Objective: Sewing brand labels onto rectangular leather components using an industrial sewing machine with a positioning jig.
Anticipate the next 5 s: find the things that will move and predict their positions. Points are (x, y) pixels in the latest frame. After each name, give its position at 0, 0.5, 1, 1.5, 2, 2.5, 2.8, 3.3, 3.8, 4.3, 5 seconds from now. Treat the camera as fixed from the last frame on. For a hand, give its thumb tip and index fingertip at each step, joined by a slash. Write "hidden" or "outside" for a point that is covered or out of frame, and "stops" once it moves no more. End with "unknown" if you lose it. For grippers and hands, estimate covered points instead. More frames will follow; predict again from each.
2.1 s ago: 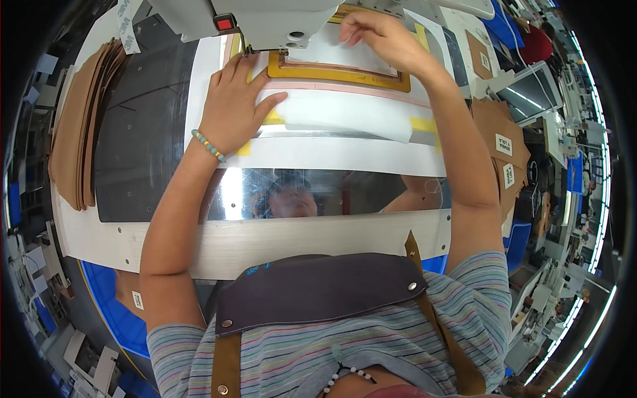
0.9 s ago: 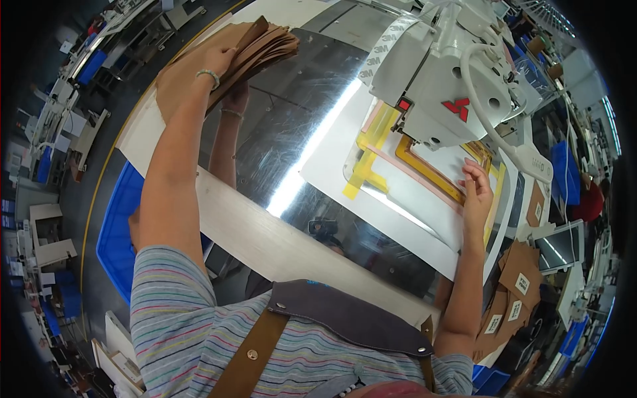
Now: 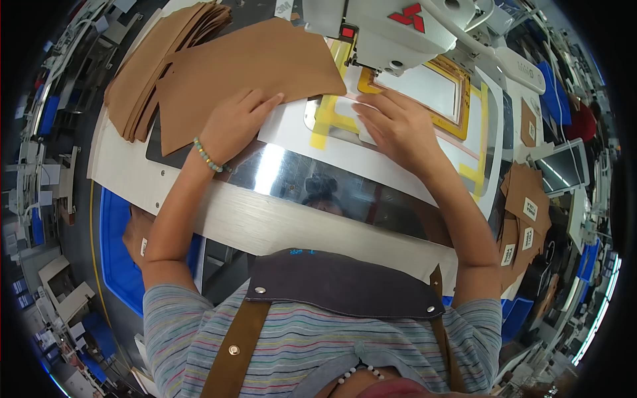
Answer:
large brown leather panel: (244, 75) (255, 74) (324, 69) (425, 88) (432, 92) (422, 87) (419, 84) (421, 86) (461, 111) (473, 105) (473, 105)
small brown piece with brand label: (527, 199) (527, 199) (527, 199) (527, 199) (527, 199) (527, 199) (527, 199) (527, 199) (527, 199) (520, 193) (409, 82)
left hand: (260, 114)/(277, 97) (173, 144)/(179, 129) (213, 100)/(229, 80) (321, 91)/(338, 83) (318, 103)/(335, 80) (325, 105)/(333, 84) (323, 106)/(327, 85) (318, 101)/(322, 83) (307, 91)/(318, 79) (306, 91)/(320, 76) (344, 71)/(347, 64)
right hand: (370, 116)/(364, 107) (338, 103)/(334, 97) (402, 125)/(400, 121) (480, 160)/(479, 156) (469, 170)/(477, 151) (473, 172)/(478, 152) (473, 170)/(476, 150) (471, 171)/(475, 150) (475, 169)/(485, 152) (530, 199)/(533, 199) (416, 75)/(414, 69)

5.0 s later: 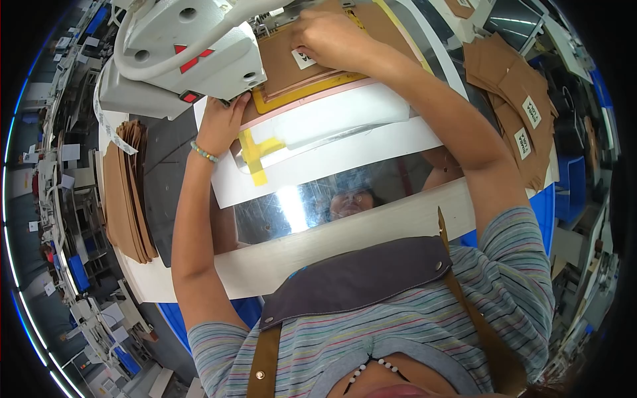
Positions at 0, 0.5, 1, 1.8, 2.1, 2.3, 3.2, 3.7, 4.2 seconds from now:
large brown leather panel: (299, 70) (299, 70) (299, 70) (299, 70) (299, 70) (299, 70) (323, 94) (332, 107) (329, 107)
small brown piece with brand label: (302, 60) (312, 55) (299, 57) (311, 51) (303, 49) (315, 50) (315, 91) (325, 104) (326, 105)
left hand: (245, 99)/(245, 90) (256, 88)/(268, 73) (218, 100)/(222, 86) (243, 85)/(252, 60) (242, 79)/(246, 54) (245, 78)/(253, 53) (231, 104)/(228, 98) (243, 126)/(247, 112) (293, 136)/(301, 112)
right hand: (300, 49)/(296, 46) (293, 86)/(268, 90) (286, 89)/(264, 95) (292, 83)/(269, 90) (288, 83)/(266, 90) (292, 86)/(270, 91) (295, 85)/(275, 85) (326, 97)/(306, 92) (385, 87)/(364, 70)

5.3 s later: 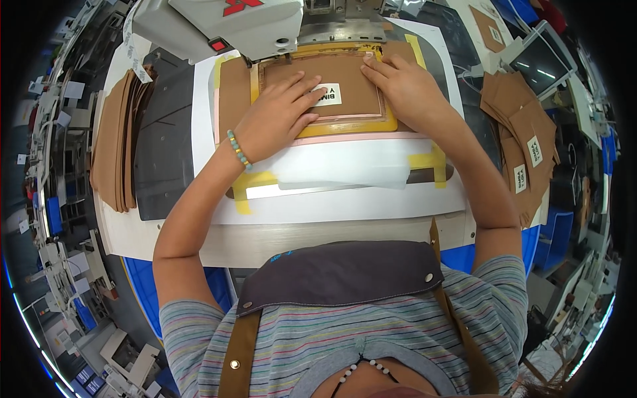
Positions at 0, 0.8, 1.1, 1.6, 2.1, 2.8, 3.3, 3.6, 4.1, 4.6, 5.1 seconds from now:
large brown leather panel: (320, 92) (276, 99) (259, 100) (244, 104) (241, 107) (242, 98) (241, 78) (241, 61) (257, 61) (245, 66) (292, 49)
small brown piece with brand label: (321, 93) (277, 98) (260, 99) (246, 102) (244, 104) (244, 96) (242, 77) (241, 61) (251, 61) (244, 64) (289, 51)
left hand: (311, 116)/(323, 91) (302, 112)/(312, 88) (294, 108)/(303, 83) (262, 108)/(271, 86) (273, 143)/(285, 113) (273, 132)/(285, 108) (271, 104)/(283, 85) (273, 86)/(282, 71) (226, 73)/(231, 61) (180, 86)/(169, 75) (213, 72)/(213, 64)
right hand: (385, 87)/(370, 69) (344, 85)/(326, 70) (333, 85)/(311, 71) (364, 97)/(347, 83) (321, 133)/(294, 123) (319, 128)/(296, 115) (334, 79)/(326, 73) (336, 77)/(330, 73) (332, 85)/(322, 77) (323, 99)/(310, 81) (312, 140)/(303, 126)

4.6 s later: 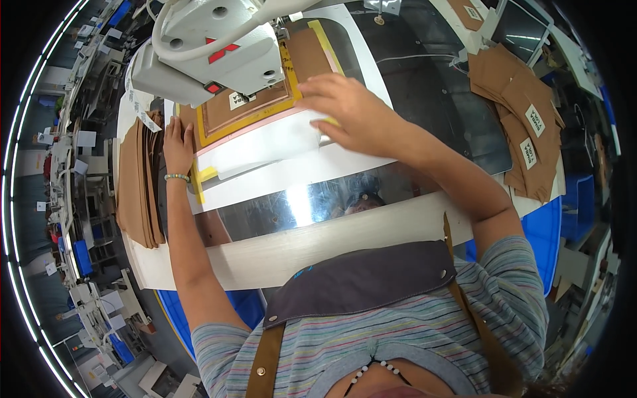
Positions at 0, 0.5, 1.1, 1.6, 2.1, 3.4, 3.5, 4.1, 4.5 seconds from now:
large brown leather panel: (244, 99) (281, 77) (328, 59) (230, 126) (187, 197) (194, 339) (194, 339) hidden hidden
small brown piece with brand label: (243, 98) (279, 79) (324, 61) (232, 126) (189, 200) (202, 318) (204, 327) hidden hidden
left hand: (188, 126)/(176, 117) (216, 109)/(215, 102) (249, 87)/(246, 83) (169, 165)/(159, 145) (167, 247)/(152, 236) (169, 267)/(159, 258) (203, 235)/(198, 220) (350, 164)/(362, 159) (340, 159)/(358, 153)
right hand: (318, 118)/(303, 103) (316, 158)/(306, 146) (322, 119)/(320, 111) (326, 125)/(319, 110) (329, 119)/(321, 104) (357, 111)/(342, 96) (376, 127)/(358, 112) (427, 273)/(424, 266) (420, 255)/(414, 246)

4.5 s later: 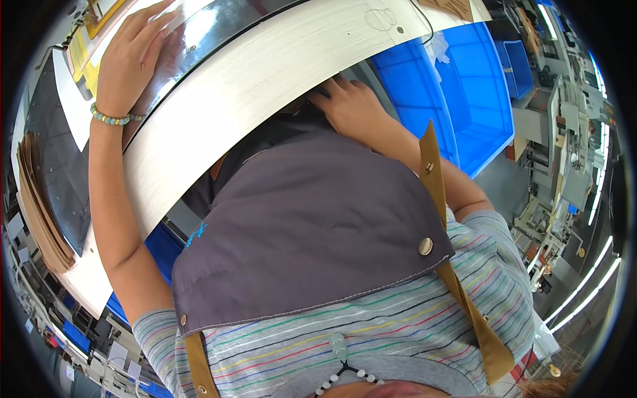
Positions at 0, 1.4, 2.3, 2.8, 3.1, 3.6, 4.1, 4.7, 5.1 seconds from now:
thin white backing sheet: hidden hidden hidden outside outside (139, 4) (133, 7) (129, 9) outside
left hand: (158, 32)/(174, 14) (280, 340)/(308, 338) (253, 379)/outside unknown
right hand: (325, 108)/(312, 99) (323, 98)/(311, 95) (332, 98)/(320, 89) unknown

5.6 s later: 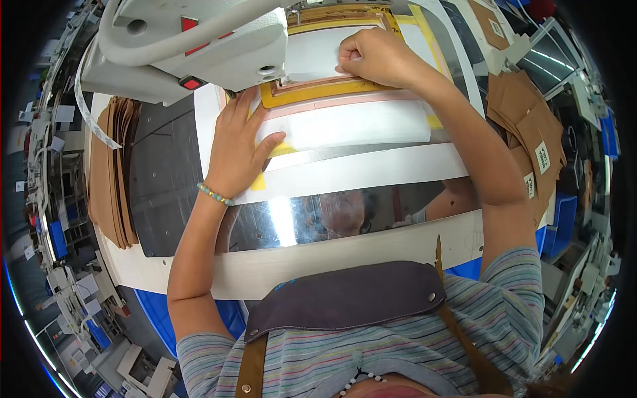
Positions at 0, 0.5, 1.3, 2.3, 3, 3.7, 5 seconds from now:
thin white backing sheet: (328, 52) (323, 55) (332, 52) (332, 52) (355, 47) (339, 58) (339, 58)
large brown leather panel: hidden hidden hidden (102, 173) (102, 173) (95, 180) (188, 135)
left hand: (280, 133)/(266, 100) (284, 136)/(265, 95) (276, 128)/(263, 94) (282, 126)/(267, 96) (290, 126)/(268, 94) (109, 154)/(111, 151) (154, 209)/(152, 196)
right hand: (344, 66)/(355, 70) (336, 58)/(349, 58) (382, 56)/(384, 57) (402, 65)/(397, 69) (306, 72)/(293, 73) (375, 57)/(363, 57) (277, 131)/(276, 130)

